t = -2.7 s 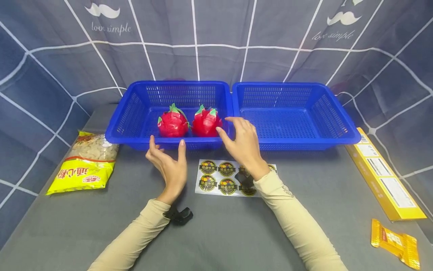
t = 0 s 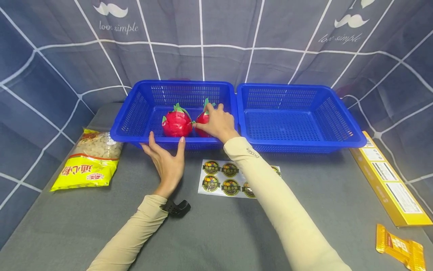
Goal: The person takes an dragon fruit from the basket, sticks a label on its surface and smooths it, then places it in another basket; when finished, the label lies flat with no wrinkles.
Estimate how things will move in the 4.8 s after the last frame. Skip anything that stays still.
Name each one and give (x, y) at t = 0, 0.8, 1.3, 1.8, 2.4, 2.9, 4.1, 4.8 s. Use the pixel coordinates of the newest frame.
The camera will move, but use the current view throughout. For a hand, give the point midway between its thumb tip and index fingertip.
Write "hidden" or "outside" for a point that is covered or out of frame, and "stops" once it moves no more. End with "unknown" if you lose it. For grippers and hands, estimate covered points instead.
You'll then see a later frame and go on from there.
red dragon fruit: (206, 121) (204, 118) (207, 116) (214, 114) (219, 123) (225, 153) (232, 232) (233, 229)
right hand: (197, 115) (199, 113) (205, 111) (216, 110) (227, 121) (237, 152) (242, 235) (242, 223)

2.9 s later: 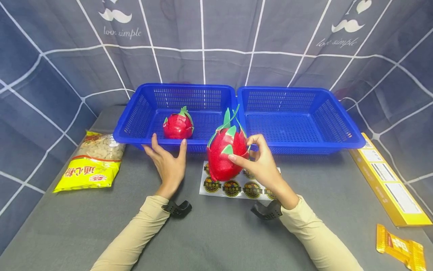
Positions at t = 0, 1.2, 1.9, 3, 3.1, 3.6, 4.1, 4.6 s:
red dragon fruit: (227, 153) (233, 231) (234, 229) (239, 226) stops
right hand: (238, 152) (244, 234) (243, 222) (258, 201) (260, 199) (262, 193) (262, 175) (257, 167)

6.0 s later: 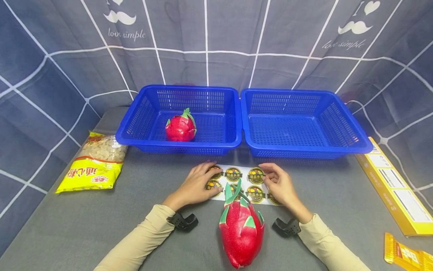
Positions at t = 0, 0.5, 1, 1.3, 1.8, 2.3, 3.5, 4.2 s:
red dragon fruit: (242, 230) (242, 230) (242, 230) (242, 230) (243, 230) (242, 233) (236, 188) (235, 186)
round black and gold label sticker: (256, 175) (257, 178) (259, 177) (257, 179) (254, 187) (258, 189) (260, 194) (258, 194)
left hand: (220, 180) (220, 179) (222, 168) (236, 186) (245, 210) (244, 214) (225, 177) (224, 176)
right hand: (261, 174) (259, 177) (260, 176) (257, 178) (254, 186) (255, 185) (253, 190) (250, 189)

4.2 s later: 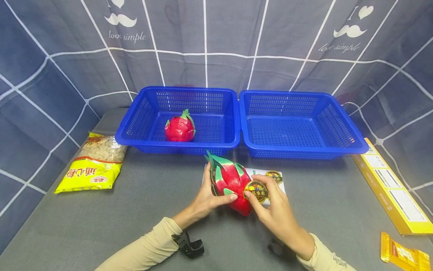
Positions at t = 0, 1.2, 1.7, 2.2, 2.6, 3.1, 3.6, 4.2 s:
red dragon fruit: (233, 186) (234, 186) (234, 185) (233, 184) (232, 184) (236, 188) (241, 196) (246, 204)
round black and gold label sticker: (256, 193) (256, 192) (251, 189) (250, 187) (250, 189) (253, 195) (257, 208) (259, 234)
left hand: (222, 176) (227, 184) (225, 183) (224, 182) (224, 182) (226, 185) (230, 189) (233, 197)
right hand: (248, 188) (243, 188) (248, 180) (248, 180) (246, 185) (243, 191) (248, 188) (249, 201)

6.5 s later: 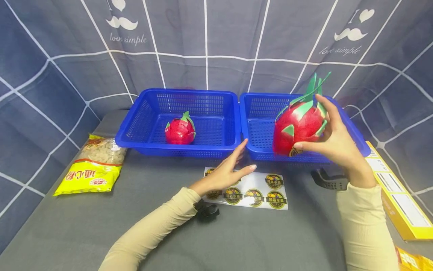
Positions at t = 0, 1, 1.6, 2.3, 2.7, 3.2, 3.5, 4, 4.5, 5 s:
red dragon fruit: (300, 126) (267, 131) (263, 134) stops
round black and gold label sticker: (295, 151) (272, 138) (267, 138) stops
left hand: (250, 153) (255, 141) (254, 140) (248, 150) (227, 166) (184, 156) (159, 146) (151, 144) unknown
right hand: (307, 122) (262, 122) (257, 123) (259, 118) (252, 124) (224, 146) (207, 159) (197, 153) (179, 132) (174, 111)

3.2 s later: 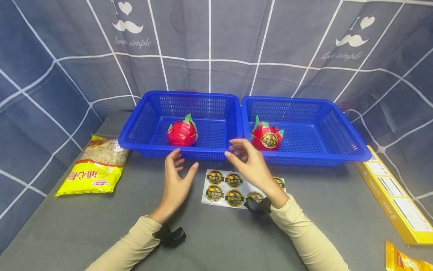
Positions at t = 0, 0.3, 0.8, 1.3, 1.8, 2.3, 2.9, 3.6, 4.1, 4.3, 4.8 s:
left hand: (186, 158) (162, 147) (154, 145) unknown
right hand: (226, 148) (210, 160) (200, 154) (182, 134) (177, 113) (180, 111) (180, 123) (174, 126) (177, 128) stops

